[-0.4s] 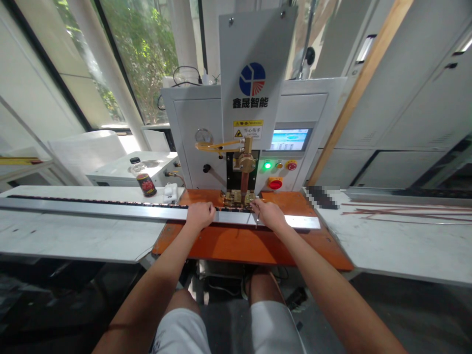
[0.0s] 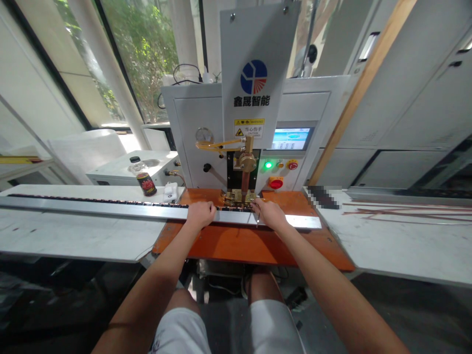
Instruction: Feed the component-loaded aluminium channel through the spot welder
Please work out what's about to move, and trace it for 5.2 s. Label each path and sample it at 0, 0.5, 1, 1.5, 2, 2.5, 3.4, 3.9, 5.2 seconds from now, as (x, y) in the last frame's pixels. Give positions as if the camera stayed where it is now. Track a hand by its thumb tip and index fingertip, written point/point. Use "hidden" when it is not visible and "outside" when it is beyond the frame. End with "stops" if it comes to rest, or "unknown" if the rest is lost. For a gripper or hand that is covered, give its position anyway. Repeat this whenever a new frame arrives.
long aluminium channel with components: (164, 211) (164, 213) (166, 213) (168, 213) (170, 213) (173, 213) (172, 214) (173, 214) (173, 210)
thin brazing rod: (254, 212) (256, 213) (257, 214) (261, 214) (264, 214) (267, 216) (267, 217) (267, 218) (266, 211)

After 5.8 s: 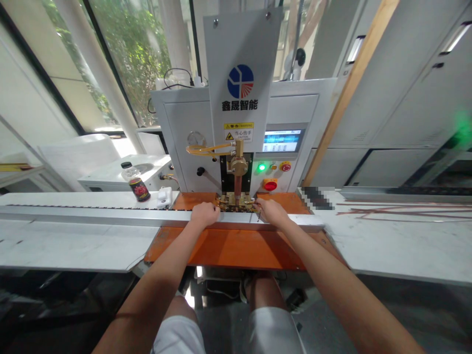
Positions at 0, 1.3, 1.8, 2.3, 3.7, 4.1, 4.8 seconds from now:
thin brazing rod: (259, 212) (247, 210) stops
left hand: (217, 207)/(211, 212) (218, 206)/(214, 212) (214, 199)/(216, 208) (207, 204)/(205, 211) stops

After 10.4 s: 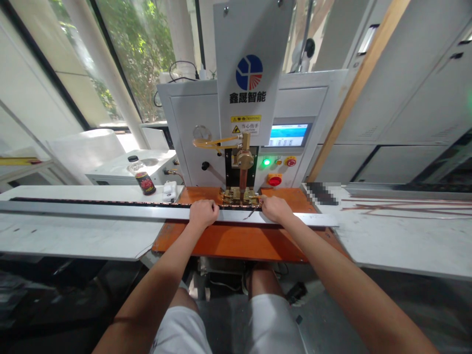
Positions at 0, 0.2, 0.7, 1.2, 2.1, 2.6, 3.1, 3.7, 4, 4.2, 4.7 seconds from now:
thin brazing rod: (253, 211) (255, 211) (257, 211) (257, 211) (256, 207) (256, 206) (260, 200) (268, 193) (267, 193) (267, 194) (260, 196)
right hand: (263, 202)/(262, 201) (266, 201)/(264, 201) (268, 202)/(266, 202) (268, 202)/(267, 203) (266, 203)/(267, 204) (266, 200)/(266, 202) (267, 195)/(266, 199) (270, 190)/(268, 198) (268, 191)/(266, 198) (267, 192)/(267, 199) (260, 190)/(260, 196)

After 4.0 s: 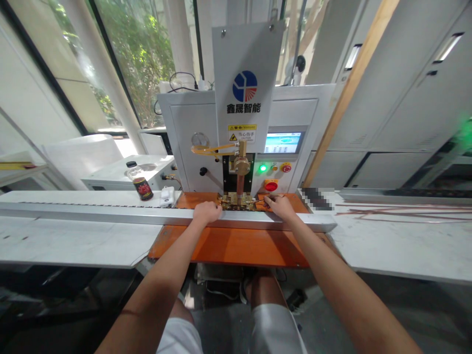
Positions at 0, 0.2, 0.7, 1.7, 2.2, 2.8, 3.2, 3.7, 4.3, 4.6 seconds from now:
thin brazing rod: (264, 199) (264, 199) (257, 201) (251, 206) stops
left hand: (219, 206)/(214, 211) (219, 206)/(214, 211) (219, 206)/(214, 211) (220, 205)/(214, 212) (217, 202)/(217, 208) (207, 202)/(207, 208) (209, 207)/(207, 212) stops
right hand: (265, 197)/(263, 203) (264, 197)/(263, 204) (257, 196)/(257, 201) (249, 202)/(249, 205) (248, 203)/(250, 207) stops

